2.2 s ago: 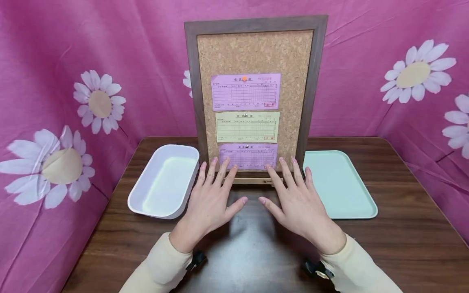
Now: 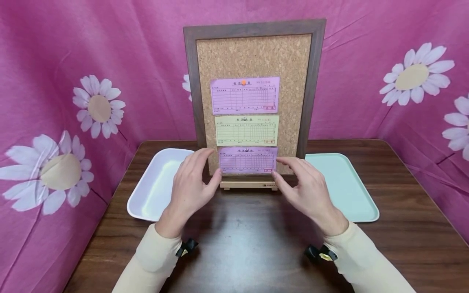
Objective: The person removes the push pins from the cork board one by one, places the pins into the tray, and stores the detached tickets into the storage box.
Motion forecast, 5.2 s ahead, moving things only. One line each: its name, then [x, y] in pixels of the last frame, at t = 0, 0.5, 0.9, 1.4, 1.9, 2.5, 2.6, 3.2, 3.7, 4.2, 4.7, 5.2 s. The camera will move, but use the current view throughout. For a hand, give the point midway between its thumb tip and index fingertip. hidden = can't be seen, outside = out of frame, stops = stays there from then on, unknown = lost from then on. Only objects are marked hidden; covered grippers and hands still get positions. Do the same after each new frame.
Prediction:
left hand: [220, 160] [216, 151] [212, 144] [209, 139] [210, 136] [209, 129] [210, 126] [208, 113] [208, 105] [209, 104] [211, 99] [212, 94]
right hand: [281, 167] [279, 157] [275, 144] [273, 138] [274, 134] [278, 130] [279, 129] [278, 121] [276, 115] [277, 111] [274, 106] [269, 101]

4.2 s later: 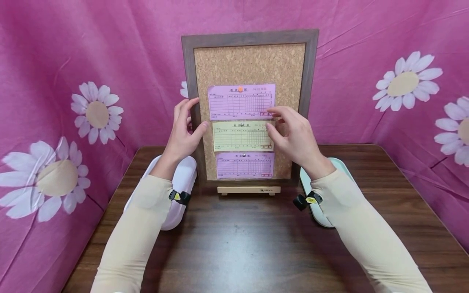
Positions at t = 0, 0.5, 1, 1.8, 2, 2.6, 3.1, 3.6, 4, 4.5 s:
left hand: [206, 109] [209, 105] [210, 100] [213, 94] stops
right hand: [273, 116] [270, 111] [265, 107] [259, 94] [258, 92] [251, 89] stops

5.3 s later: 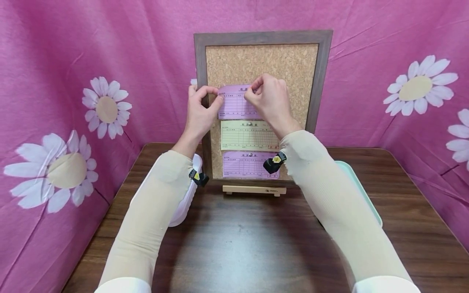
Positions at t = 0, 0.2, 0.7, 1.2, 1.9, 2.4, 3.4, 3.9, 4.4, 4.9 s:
pink paper ticket: [251, 103] [251, 103] [251, 103] [251, 102] [251, 102] [251, 102] [242, 100] [235, 101] [226, 99] [216, 100]
orange push pin: hidden hidden hidden hidden hidden hidden [271, 97] [277, 98] [283, 100] [291, 104]
left hand: [225, 94] [225, 94] [225, 94] [225, 94] [226, 96] [224, 96] [215, 96] [208, 95] [199, 94] [189, 94]
right hand: [257, 87] [258, 88] [258, 88] [261, 90] [263, 92] [270, 95] [281, 94] [285, 94] [291, 95] [298, 100]

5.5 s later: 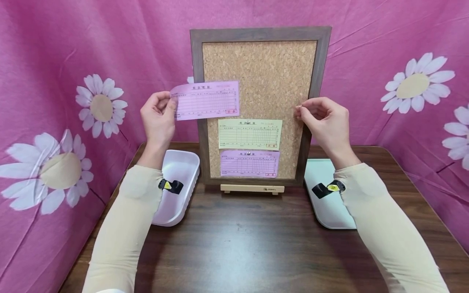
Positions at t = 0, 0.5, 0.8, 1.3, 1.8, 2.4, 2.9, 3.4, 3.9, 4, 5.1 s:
pink paper ticket: [206, 100] [197, 102] [194, 105] [187, 112] [175, 120] [166, 134] [165, 149] [164, 161] [167, 169] [167, 170] [172, 175]
orange push pin: [298, 108] [306, 114] [311, 119] [318, 126] [325, 135] [327, 146] [326, 154] [327, 160] [326, 167] [325, 169] hidden
left hand: [177, 94] [168, 96] [164, 99] [156, 105] [146, 113] [141, 127] [141, 141] [142, 152] [149, 160] [150, 160] [154, 163]
right hand: [307, 106] [316, 113] [321, 119] [329, 126] [336, 135] [337, 147] [336, 155] [336, 162] [335, 169] [334, 170] [334, 177]

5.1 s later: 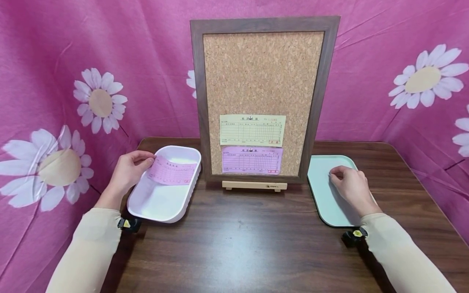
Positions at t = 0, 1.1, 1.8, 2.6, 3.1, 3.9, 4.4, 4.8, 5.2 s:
left hand: [155, 159] [152, 156] [161, 146] [173, 142] [181, 141] [194, 136] [202, 134] [205, 133] [210, 133]
right hand: [339, 174] [341, 169] [346, 157] [339, 149] [330, 144] [318, 138] [309, 135] [301, 133] [295, 130]

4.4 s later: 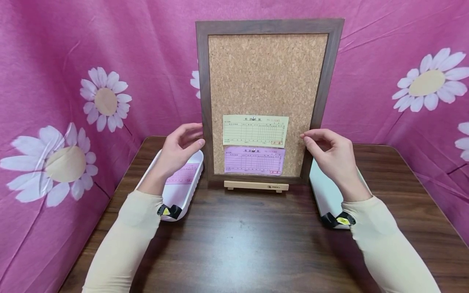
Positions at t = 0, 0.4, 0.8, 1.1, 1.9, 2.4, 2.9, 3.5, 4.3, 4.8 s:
left hand: [206, 134] [208, 133] [213, 133] [216, 131] [225, 126] [228, 125] [231, 124] stops
right hand: [312, 136] [303, 134] [298, 131] [293, 129] [280, 123] [271, 120] [266, 118] [260, 118] stops

